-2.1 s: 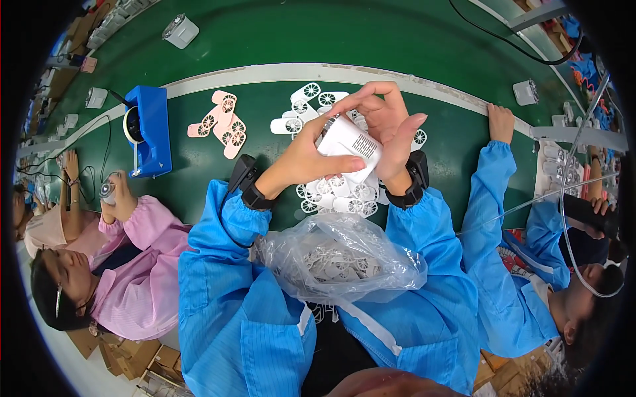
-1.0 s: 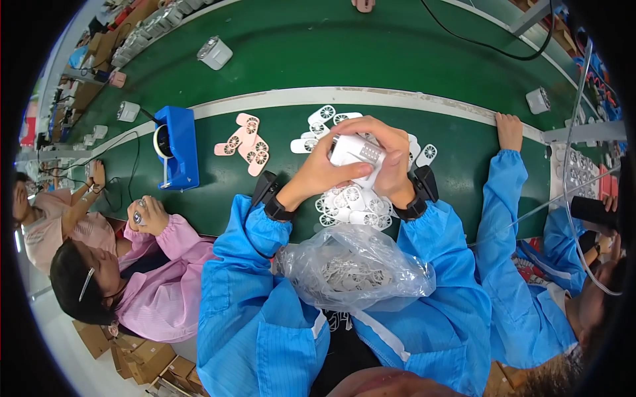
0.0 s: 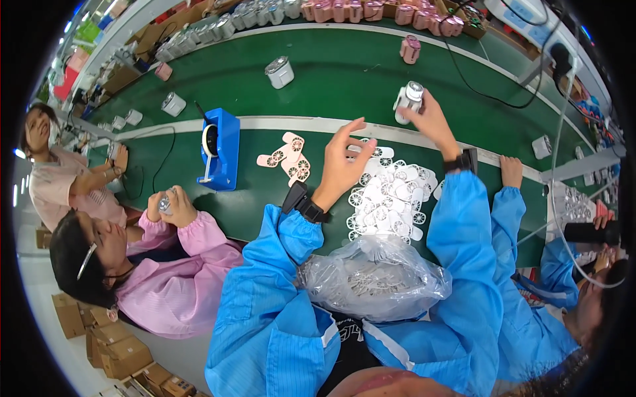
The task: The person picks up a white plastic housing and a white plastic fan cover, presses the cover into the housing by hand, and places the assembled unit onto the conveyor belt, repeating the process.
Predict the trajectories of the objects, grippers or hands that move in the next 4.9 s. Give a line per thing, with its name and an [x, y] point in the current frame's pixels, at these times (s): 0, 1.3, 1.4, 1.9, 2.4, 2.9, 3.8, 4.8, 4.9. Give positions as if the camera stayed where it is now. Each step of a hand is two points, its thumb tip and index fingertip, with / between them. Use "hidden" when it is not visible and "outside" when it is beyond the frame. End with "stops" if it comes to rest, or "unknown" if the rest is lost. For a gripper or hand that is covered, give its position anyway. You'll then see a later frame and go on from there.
white plastic housing with silver top: [408, 102] [479, 116] stops
white plastic housing with silver top: [279, 72] [292, 73] [291, 75] [378, 143] [382, 151] [380, 150] [378, 156] [375, 173] [372, 174]
white plastic fan cover: hidden [378, 156] [376, 158] [399, 133] [387, 151] [386, 149] [388, 162] hidden hidden
left hand: [373, 144]/[364, 122] [299, 76]/[279, 54] [296, 78]/[276, 57] [362, 152]/[359, 132] [366, 174]/[361, 145] [369, 177]/[365, 144] [371, 184]/[369, 154] [365, 155]/[382, 165] [353, 150]/[383, 165]
right hand: [397, 113]/[404, 92] [376, 160]/[380, 150] [374, 161]/[378, 152] [397, 137]/[397, 127] [389, 161]/[387, 143] [388, 159]/[387, 142] [390, 157]/[388, 154] [391, 179]/[365, 167] [391, 179]/[363, 165]

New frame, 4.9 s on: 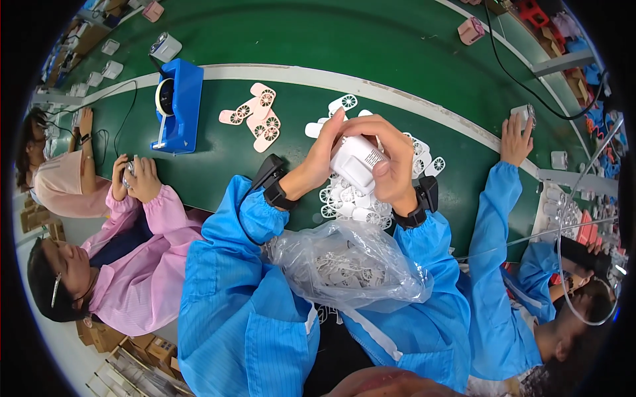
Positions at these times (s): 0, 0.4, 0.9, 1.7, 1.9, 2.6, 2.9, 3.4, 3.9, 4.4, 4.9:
white plastic housing with silver top: [358, 162] [361, 166] [368, 156] [363, 152] [359, 153] [355, 158] [356, 156] [353, 153] [366, 130] [356, 126] [354, 135]
left hand: [337, 110]/[373, 132] [345, 118]/[378, 133] [383, 165]/[380, 125] [362, 157]/[370, 130] [353, 158]/[365, 131] [350, 163]/[365, 133] [352, 162]/[365, 134] [350, 160]/[364, 132] [364, 171]/[373, 99] [360, 151]/[352, 91] [357, 161]/[349, 98]
right hand: [382, 166]/[348, 133] [397, 184]/[363, 140] [439, 159]/[373, 122] [410, 173]/[363, 105] [393, 183]/[359, 110] [368, 200]/[357, 116] [362, 193]/[360, 116] [365, 187]/[355, 113] [368, 162]/[392, 97] [357, 153]/[384, 101] [351, 165]/[381, 109]

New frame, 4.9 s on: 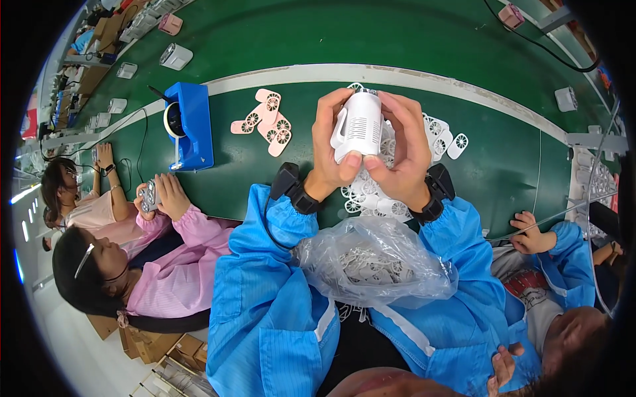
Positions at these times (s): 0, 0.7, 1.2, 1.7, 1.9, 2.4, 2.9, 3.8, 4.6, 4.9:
white plastic housing with silver top: [358, 126] [360, 123] [371, 119] [366, 119] [366, 118] [365, 118] [363, 104] [372, 111] [370, 115] [370, 117]
left hand: [363, 153]/[347, 88] [360, 158]/[346, 88] [390, 150]/[349, 76] [380, 148]/[349, 75] [382, 150]/[349, 74] [381, 153]/[347, 75] [373, 132]/[335, 73] [370, 126]/[353, 101] [388, 130]/[373, 93] [388, 131]/[383, 99]
right hand: [359, 158]/[381, 94] [359, 155]/[387, 87] [371, 141]/[400, 73] [390, 139]/[401, 71] [397, 139]/[405, 70] [377, 138]/[391, 75] [371, 127]/[383, 81] [365, 134]/[384, 81] [368, 128]/[383, 80] [370, 130]/[381, 82]

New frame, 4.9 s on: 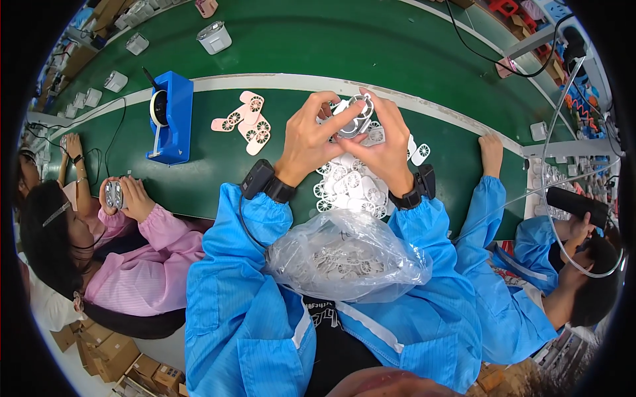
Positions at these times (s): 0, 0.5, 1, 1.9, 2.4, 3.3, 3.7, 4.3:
white plastic housing with silver top: [354, 117] [354, 116] [355, 116] [353, 117] [368, 109] [520, 129] stops
left hand: [362, 136]/[364, 105] [361, 134]/[363, 105] [362, 134]/[364, 106] [358, 136]/[360, 105] [362, 139]/[350, 86] [356, 116]/[350, 85] [353, 112]/[351, 93] [353, 119]/[350, 101]

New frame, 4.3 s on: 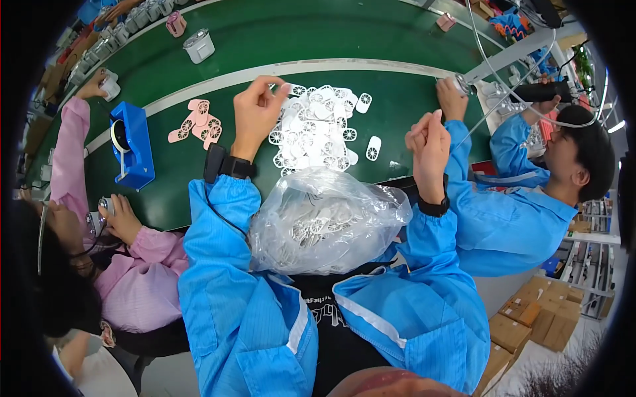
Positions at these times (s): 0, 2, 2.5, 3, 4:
white plastic fan cover: hidden [304, 89] [303, 89] [299, 100] [290, 103]
left hand: [288, 94]/[280, 81] [304, 107]/[296, 98] [297, 102]/[291, 98] [299, 105]/[292, 103] [295, 105]/[287, 105]
right hand: [420, 123]/[411, 117] [303, 95]/[301, 87] [307, 91]/[305, 78] [306, 101]/[300, 89] [299, 112]/[291, 94]

